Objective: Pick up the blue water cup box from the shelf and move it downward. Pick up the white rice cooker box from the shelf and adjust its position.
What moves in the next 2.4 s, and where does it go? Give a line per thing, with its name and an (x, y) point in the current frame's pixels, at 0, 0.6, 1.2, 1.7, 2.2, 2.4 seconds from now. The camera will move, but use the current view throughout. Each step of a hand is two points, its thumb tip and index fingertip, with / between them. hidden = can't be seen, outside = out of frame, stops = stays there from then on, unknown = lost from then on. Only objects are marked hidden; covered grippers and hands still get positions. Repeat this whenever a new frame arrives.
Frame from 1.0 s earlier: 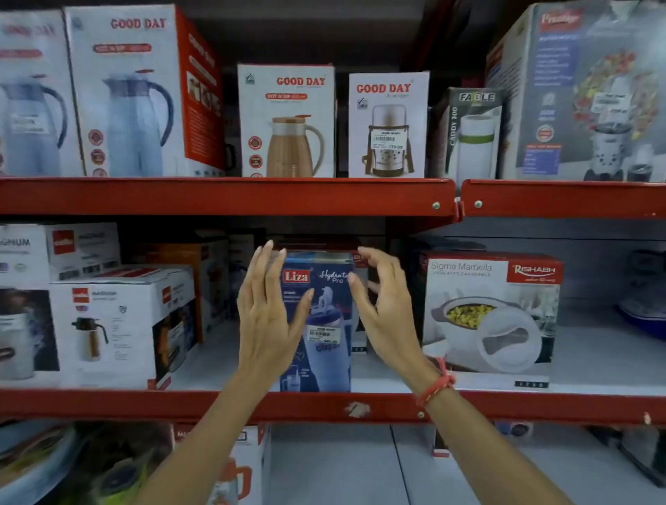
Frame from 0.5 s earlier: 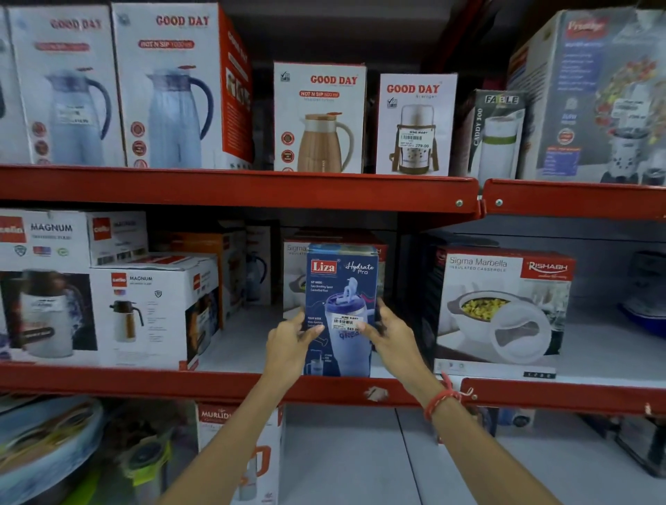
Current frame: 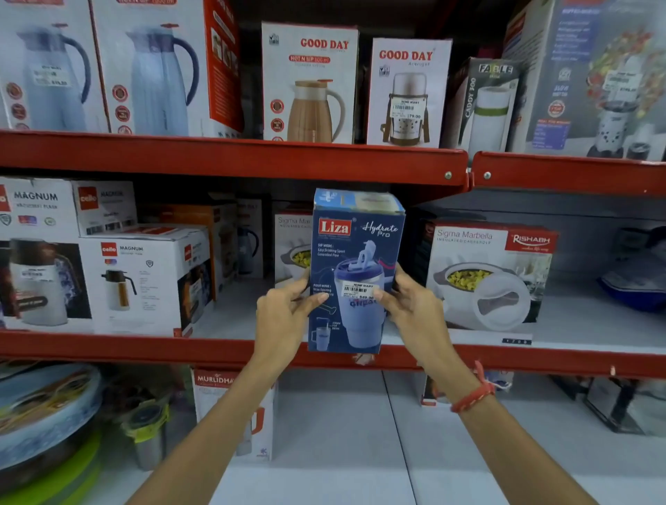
blue Liza water cup box: (353, 274) (414, 355) (410, 462) (404, 465) (404, 468) (418, 468)
left hand: (325, 295)/(318, 267) (375, 385)/(363, 350) outside/(374, 482) (379, 504)/(370, 482) (386, 493)/(355, 458) (409, 441)/(362, 395)
right hand: (372, 292)/(382, 257) (440, 381)/(445, 339) (444, 504)/(442, 463) (439, 504)/(436, 474) (428, 484)/(432, 451) (440, 427)/(448, 401)

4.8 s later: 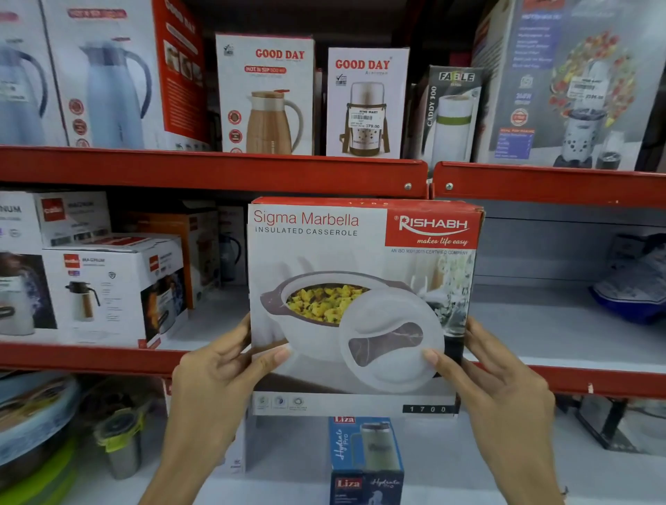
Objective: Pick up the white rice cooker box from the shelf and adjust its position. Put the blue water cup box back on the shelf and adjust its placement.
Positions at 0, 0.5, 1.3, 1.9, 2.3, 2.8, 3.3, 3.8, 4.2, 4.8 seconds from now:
blue Liza water cup box: (365, 469) (365, 469) (365, 469) (365, 469) (365, 469) (363, 489) (372, 477) (391, 486) (408, 376) (431, 333)
white Rishabh casserole cooker box: (361, 308) (320, 303) (292, 293) stops
left hand: (285, 360)/(269, 310) (257, 342)/(242, 301) (245, 320)/(239, 294) (235, 319)/(220, 293) (282, 388)/(277, 364) outside/(316, 492) outside/(340, 487) outside/(353, 476) (374, 393)/(376, 365) (399, 340)/(401, 317)
right hand: (428, 362)/(457, 312) (369, 347)/(404, 310) (327, 324)/(352, 301) (331, 319)/(357, 295) (352, 387)/(365, 364) outside/(386, 479) outside/(399, 471) outside/(426, 458) (449, 393)/(448, 349) (472, 346)/(472, 304)

